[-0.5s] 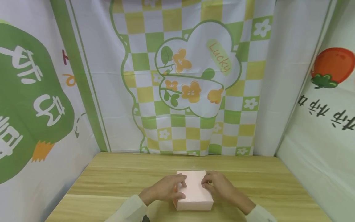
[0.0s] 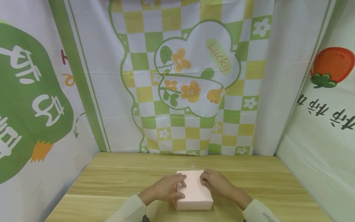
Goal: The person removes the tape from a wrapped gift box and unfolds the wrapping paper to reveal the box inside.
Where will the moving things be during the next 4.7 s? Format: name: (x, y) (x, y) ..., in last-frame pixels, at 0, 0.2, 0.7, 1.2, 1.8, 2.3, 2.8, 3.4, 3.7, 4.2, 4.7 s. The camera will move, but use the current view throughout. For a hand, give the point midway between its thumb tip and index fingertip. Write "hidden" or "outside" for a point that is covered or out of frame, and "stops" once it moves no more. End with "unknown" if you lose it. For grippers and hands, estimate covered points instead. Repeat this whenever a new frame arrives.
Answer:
right hand: (204, 182) (204, 182) (204, 183) (203, 182) (204, 181) (205, 182) (206, 182) (205, 182) (207, 182) (210, 182) (211, 182)

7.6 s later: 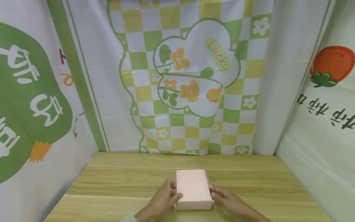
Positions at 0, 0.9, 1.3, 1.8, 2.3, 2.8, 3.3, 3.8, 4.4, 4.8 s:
pink wrapping paper: (194, 189) (193, 189) (192, 188) (191, 189) (191, 189) (190, 187) (191, 184) (192, 198) stops
left hand: (182, 189) (181, 205) (178, 204) (174, 206) (180, 201) (179, 192) (178, 187) (183, 212) (169, 212) (175, 206)
right hand: (212, 189) (211, 200) (215, 202) (214, 204) (210, 198) (214, 193) (210, 185) (216, 212) (217, 206) (214, 203)

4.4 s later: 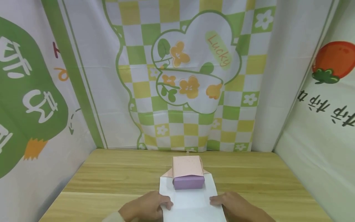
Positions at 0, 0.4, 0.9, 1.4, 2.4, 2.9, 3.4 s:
pink wrapping paper: (190, 194) (190, 195) (190, 194) (190, 193) (189, 187) (189, 183) (189, 182)
left hand: (168, 209) (174, 204) (174, 196) (175, 191) (175, 185) stops
right hand: (216, 204) (213, 200) (209, 190) (207, 189) (204, 183) stops

